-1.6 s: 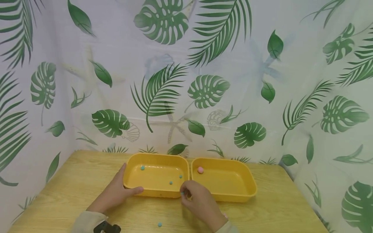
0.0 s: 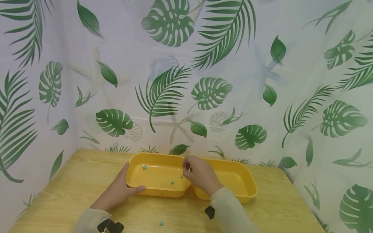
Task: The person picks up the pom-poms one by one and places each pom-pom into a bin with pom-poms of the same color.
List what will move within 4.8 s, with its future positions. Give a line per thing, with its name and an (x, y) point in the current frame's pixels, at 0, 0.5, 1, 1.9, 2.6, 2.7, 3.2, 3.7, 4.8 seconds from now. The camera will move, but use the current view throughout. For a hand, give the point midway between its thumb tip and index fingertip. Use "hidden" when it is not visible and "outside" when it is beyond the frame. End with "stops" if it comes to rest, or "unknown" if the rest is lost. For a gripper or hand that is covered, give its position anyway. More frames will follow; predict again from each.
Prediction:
right hand: (191, 165) (187, 165) (186, 168) (184, 170) (185, 169) (185, 168) (193, 168) (199, 178) (198, 185)

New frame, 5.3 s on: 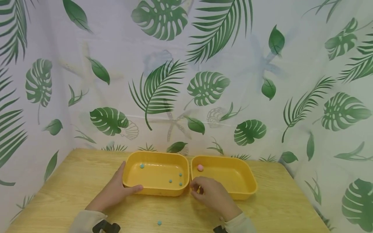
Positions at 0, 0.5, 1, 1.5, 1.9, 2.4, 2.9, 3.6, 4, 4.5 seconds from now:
right hand: (196, 185) (196, 186) (189, 191) (172, 209) (167, 215) stops

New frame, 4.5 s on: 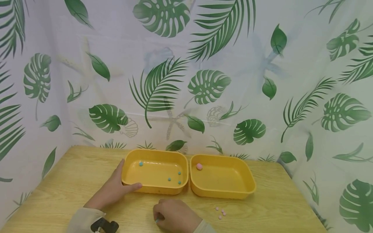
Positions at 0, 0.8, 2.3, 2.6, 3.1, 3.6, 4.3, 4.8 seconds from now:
small blue pom-pom: (157, 221) (159, 209) (177, 180) (180, 179) (185, 176) hidden hidden hidden
right hand: (166, 214) (167, 204) (185, 176) (188, 174) (191, 172) (192, 171) (198, 168) (198, 164)

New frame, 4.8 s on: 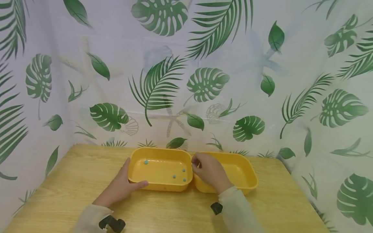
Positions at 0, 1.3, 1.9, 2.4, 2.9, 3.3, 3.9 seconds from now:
right hand: (198, 161) (189, 162) (189, 162) (190, 162) (205, 164) (211, 168) (214, 171)

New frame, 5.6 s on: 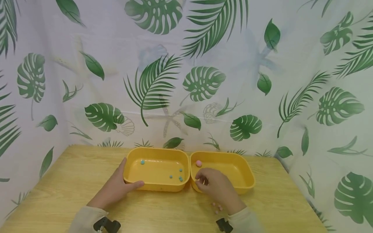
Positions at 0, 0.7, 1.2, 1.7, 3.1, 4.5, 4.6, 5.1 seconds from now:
small blue pom-pom: hidden hidden hidden hidden (177, 189) (192, 171) stops
right hand: (201, 177) (168, 207) (161, 227) (157, 230) (184, 184) (199, 168) stops

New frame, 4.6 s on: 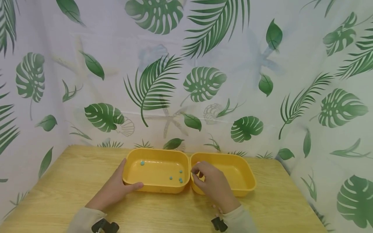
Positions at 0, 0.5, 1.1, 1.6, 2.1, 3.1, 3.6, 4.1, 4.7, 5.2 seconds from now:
small blue pom-pom: (192, 173) (192, 173) (192, 173) hidden hidden hidden hidden hidden (181, 169) (181, 171)
right hand: (199, 169) (198, 169) (198, 170) (196, 166) (193, 158) (188, 158) (186, 159) (185, 162) (186, 164) (187, 165)

